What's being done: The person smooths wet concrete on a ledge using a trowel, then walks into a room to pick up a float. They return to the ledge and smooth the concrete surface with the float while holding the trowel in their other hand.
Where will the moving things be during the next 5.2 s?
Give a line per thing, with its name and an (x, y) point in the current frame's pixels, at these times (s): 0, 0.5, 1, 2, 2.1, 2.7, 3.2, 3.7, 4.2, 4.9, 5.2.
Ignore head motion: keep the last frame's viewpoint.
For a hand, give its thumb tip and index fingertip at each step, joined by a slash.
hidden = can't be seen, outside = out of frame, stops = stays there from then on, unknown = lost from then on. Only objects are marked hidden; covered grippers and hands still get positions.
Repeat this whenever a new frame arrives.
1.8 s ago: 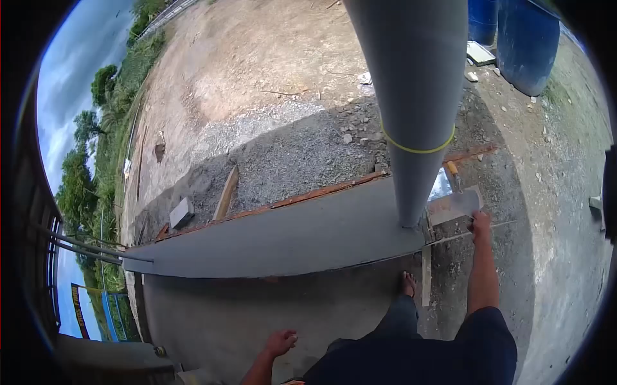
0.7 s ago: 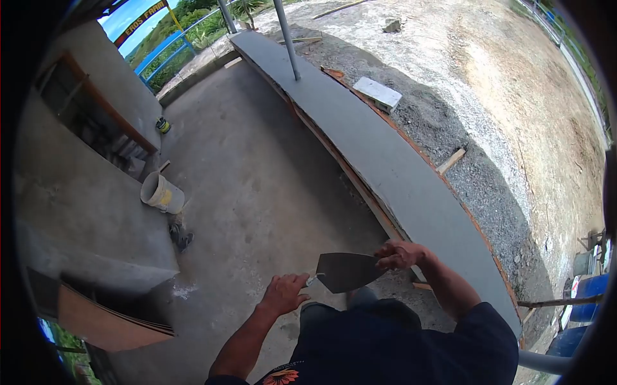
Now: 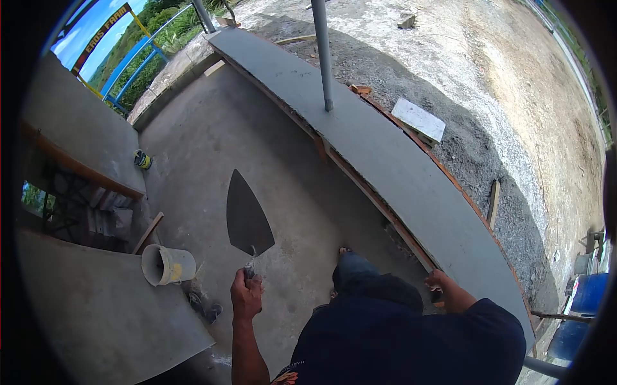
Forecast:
pointed steel trowel with yellow handle: (249, 223) (262, 94) (277, 73) (284, 88) (274, 85) (302, 81) (303, 89) (292, 88) (294, 88) (303, 89) (285, 81)
left hand: (258, 274)/(255, 277) (254, 109)/(253, 115) (274, 79)/(271, 84) (274, 94)/(271, 95) (270, 91)/(267, 94) (294, 87)/(290, 91) (290, 91)/(287, 93) (281, 91)/(277, 93) (283, 92)/(280, 93) (292, 94)/(288, 97) (277, 86)/(273, 90)
right hand: (428, 286)/(429, 288) (343, 145)/(345, 149) (302, 171)/(300, 179) (304, 150)/(302, 156) (303, 148)/(301, 154) (305, 155)/(302, 160) (302, 156)/(299, 162) (304, 156)/(300, 161) (308, 148)/(304, 154) (304, 155)/(301, 161) (308, 148)/(303, 155)

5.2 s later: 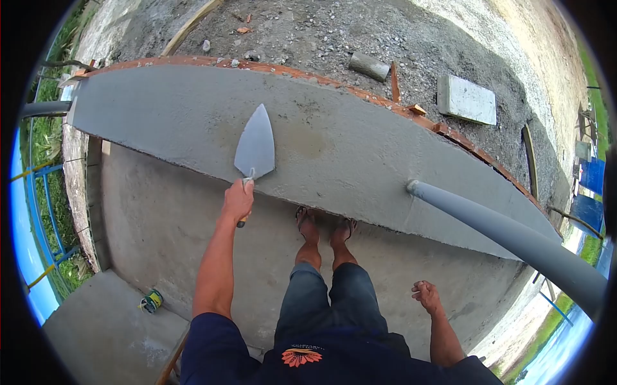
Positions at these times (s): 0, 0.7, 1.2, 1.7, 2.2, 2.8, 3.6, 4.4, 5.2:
pointed steel trowel with yellow handle: (255, 148) (266, 97) (366, 192) (269, 160) (183, 154) (206, 167) (235, 145) (114, 91) (107, 125)
left hand: (253, 181)/(248, 191) (266, 124)/(264, 135) (344, 218)/(333, 214) (263, 195)/(254, 201) (171, 181)/(168, 185) (195, 196)/(196, 198) (221, 174)/(219, 178) (111, 104)/(111, 112) (102, 143)/(102, 149)
right hand: (420, 283)/(414, 287) (420, 284)/(414, 288) (422, 282)/(415, 286) (418, 285)/(412, 289) (381, 284)/(379, 288) (290, 257)/(294, 265) (309, 272)/(309, 276) (232, 252)/(236, 258) (211, 221)/(216, 231)

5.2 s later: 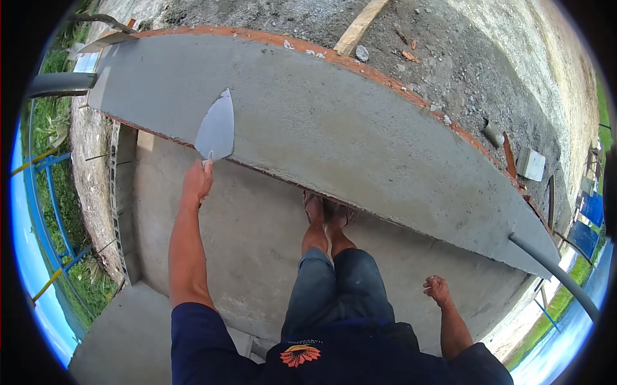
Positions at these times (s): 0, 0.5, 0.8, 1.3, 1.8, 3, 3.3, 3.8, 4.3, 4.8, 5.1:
pointed steel trowel with yellow handle: (216, 131) (366, 187) (237, 102) (164, 60) (214, 50) (94, 105) (93, 99) (106, 99) (86, 106) (99, 101) (100, 85)
left hand: (210, 163)/(204, 170) (346, 215)/(334, 212) (222, 129)/(214, 134) (159, 80)/(160, 91) (198, 72)/(196, 77) (91, 126)/(91, 129) (85, 117)/(86, 121) (97, 116)/(99, 120) (89, 115)/(91, 122) (98, 119)/(98, 123) (94, 102)/(97, 110)
right hand: (432, 276)/(426, 281) (430, 262)/(424, 269) (415, 260)/(411, 267) (322, 257)/(322, 264) (317, 240)/(317, 247) (243, 199)/(252, 212) (187, 174)/(199, 188) (164, 157)/(173, 172) (171, 134)/(177, 148) (181, 118)/(189, 132) (176, 113)/(184, 127)

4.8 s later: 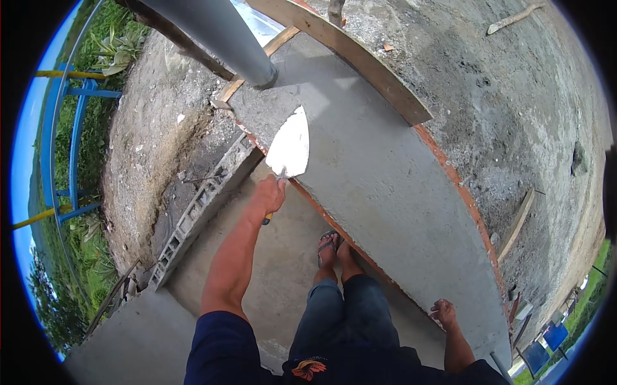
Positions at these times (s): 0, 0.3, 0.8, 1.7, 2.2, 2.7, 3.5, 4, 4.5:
pointed steel trowel with yellow handle: (288, 148) (329, 146) (348, 140) (334, 107) (417, 214) (446, 244) (323, 121) (399, 257) (297, 133)
left hand: (285, 186)/(274, 186) (314, 178)/(302, 183) (323, 155)/(310, 155) (318, 137)/(304, 142) (386, 229)/(379, 220) (422, 258)/(416, 250) (308, 151)/(297, 154) (374, 272)/(364, 263) (280, 164)/(273, 171)
right hand: (440, 300)/(433, 306) (443, 299)/(435, 304) (419, 305)/(410, 311) (399, 304)/(390, 306) (387, 296)/(380, 296) (379, 335)/(371, 334) (375, 335)/(367, 335) (374, 337)/(366, 337) (370, 333)/(361, 333)

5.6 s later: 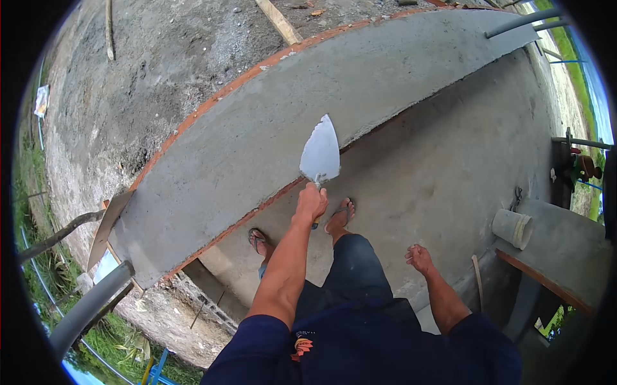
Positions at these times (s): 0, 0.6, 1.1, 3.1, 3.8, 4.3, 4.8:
pointed steel trowel with yellow handle: (320, 154) (380, 120) (228, 107) (517, 75) (543, 194) (538, 256) (516, 328)
left hand: (319, 190)/(310, 194) (379, 150)/(367, 154) (253, 123)/(254, 132) (509, 69)/(505, 65) (540, 189)/(537, 184) (545, 243)/(545, 239) (528, 318)/(524, 317)
right hand: (412, 246)/(407, 250) (448, 240)/(442, 245) (458, 201)/(452, 208) (516, 184)/(511, 189) (507, 257)/(500, 259) (530, 276)/(527, 277) (525, 315)/(523, 312)

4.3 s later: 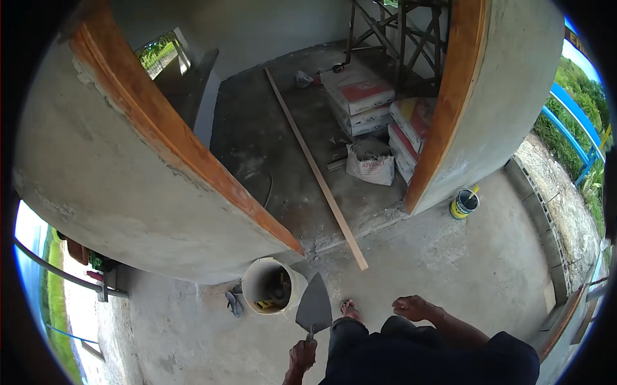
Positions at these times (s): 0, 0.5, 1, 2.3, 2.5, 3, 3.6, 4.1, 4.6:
pointed steel trowel with yellow handle: (313, 308) (362, 142) (354, 100) (334, 78) (326, 61) (323, 51) (308, 70) (268, 113) (268, 130)
left hand: (312, 345)/(310, 350) (345, 160)/(338, 159) (342, 113)/(340, 116) (277, 107)/(277, 111) (293, 78)/(293, 82) (271, 82)/(271, 85) (259, 78)/(259, 81) (265, 82)/(264, 84) (282, 91)/(282, 92)
right hand: (396, 311)/(395, 307) (355, 176)/(349, 181) (356, 110)/(357, 115) (325, 87)/(334, 89) (322, 70)/(329, 72) (313, 59)/(320, 61) (288, 77)/(288, 80) (251, 112)/(247, 116) (251, 124)/(248, 126)

